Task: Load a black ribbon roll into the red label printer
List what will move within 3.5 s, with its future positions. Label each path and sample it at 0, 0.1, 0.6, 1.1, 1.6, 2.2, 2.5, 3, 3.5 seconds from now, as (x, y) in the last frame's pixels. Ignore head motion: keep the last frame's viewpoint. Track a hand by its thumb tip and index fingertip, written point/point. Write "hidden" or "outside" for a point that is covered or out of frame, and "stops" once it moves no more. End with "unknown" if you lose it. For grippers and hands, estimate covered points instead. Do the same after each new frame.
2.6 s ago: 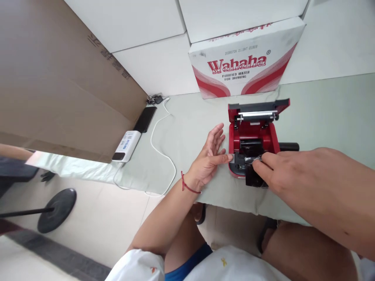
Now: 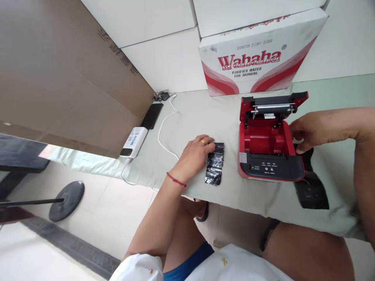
black ribbon roll with white core and smooth tail: (305, 162) (303, 161) (287, 157) (268, 150) (266, 149) (266, 149) (263, 149) (262, 149) (259, 151)
left hand: (202, 153)/(214, 155) (202, 151)/(211, 154) (210, 148)/(220, 149) (242, 180)/(264, 172) (264, 189)/(272, 185) (265, 190)/(270, 189) (266, 191)/(271, 189) (265, 192)/(271, 191) (269, 193)/(271, 192)

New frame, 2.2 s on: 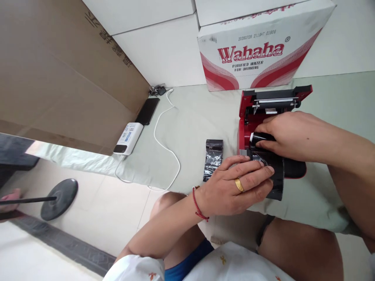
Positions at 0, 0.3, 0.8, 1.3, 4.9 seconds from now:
left hand: (266, 188)/(271, 187) (266, 189)/(271, 187) (265, 190)/(272, 189) (269, 191)/(272, 190) (239, 152)/(233, 136)
right hand: (257, 141)/(264, 141) (256, 140)/(258, 142) (254, 137)/(256, 141) unknown

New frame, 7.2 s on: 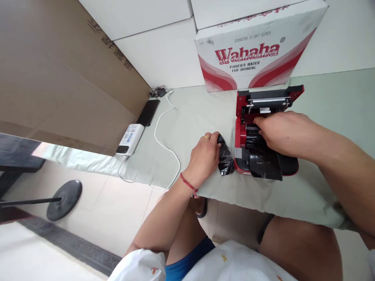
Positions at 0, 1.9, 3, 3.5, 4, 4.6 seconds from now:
red label printer with black lid: (265, 133) (265, 133) (265, 133) (264, 135) (264, 140) (265, 141)
black ribbon roll with crinkled tail: (223, 152) (250, 162) (259, 146) (259, 149) (268, 158) (266, 148)
black ribbon roll with white core and smooth tail: (260, 144) (316, 176) stops
left hand: (215, 144)/(220, 139) (254, 167)/(255, 144) (262, 179)/(269, 176) (266, 185)/(274, 181) (254, 175)/(267, 165) (227, 147)/(256, 135)
right hand: (268, 132)/(257, 131) (271, 131)/(254, 132) (258, 137)/(262, 141) (270, 110)/(257, 96) (285, 150)/(274, 151) (284, 146)/(274, 149)

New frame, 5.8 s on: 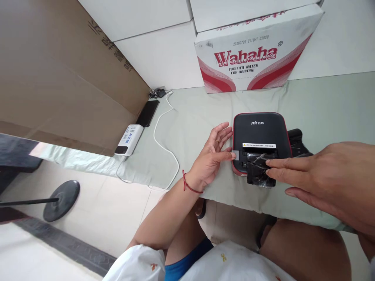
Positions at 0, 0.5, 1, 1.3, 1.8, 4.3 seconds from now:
red label printer with black lid: (261, 144) (260, 144) (260, 136) stops
black ribbon roll with crinkled tail: (260, 166) (260, 166) (259, 157) (259, 154) (261, 149) (215, 151)
black ribbon roll with white core and smooth tail: (297, 144) (297, 144) (297, 144) (297, 144) (297, 144) (258, 152)
left hand: (235, 157)/(228, 125) (233, 157)/(227, 127) (238, 156)/(230, 140) (233, 167)/(239, 154) (224, 160)/(232, 157) (221, 142)/(223, 140)

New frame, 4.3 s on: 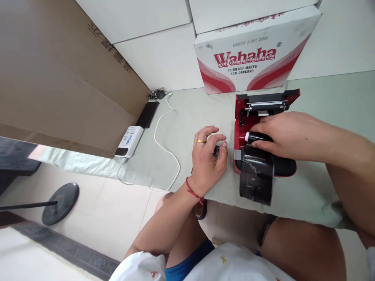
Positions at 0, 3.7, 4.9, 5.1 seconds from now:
black ribbon roll with crinkled tail: (216, 151) (216, 151) (209, 158) (209, 158)
black ribbon roll with white core and smooth tail: (259, 151) hidden (262, 148) (272, 147)
left hand: (222, 142)/(224, 141) (238, 154)/(229, 131) (204, 155)/(216, 144) (206, 155)/(214, 147)

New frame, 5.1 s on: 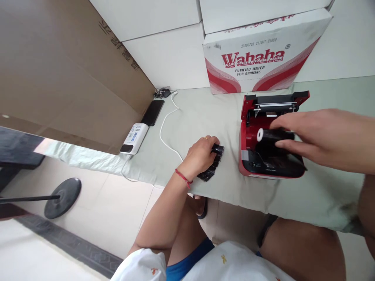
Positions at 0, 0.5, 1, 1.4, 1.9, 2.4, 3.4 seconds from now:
black ribbon roll with crinkled tail: (213, 158) (212, 137) (245, 159) (262, 159) (266, 146) (266, 150) (273, 165)
black ribbon roll with white core and smooth tail: (278, 149) (315, 150) (314, 175) stops
left hand: (210, 154)/(219, 146) (212, 131)/(207, 129) (249, 170)/(237, 140) (262, 172)/(252, 143) (256, 178)/(275, 169) (266, 179)/(276, 179) (277, 197)/(283, 196)

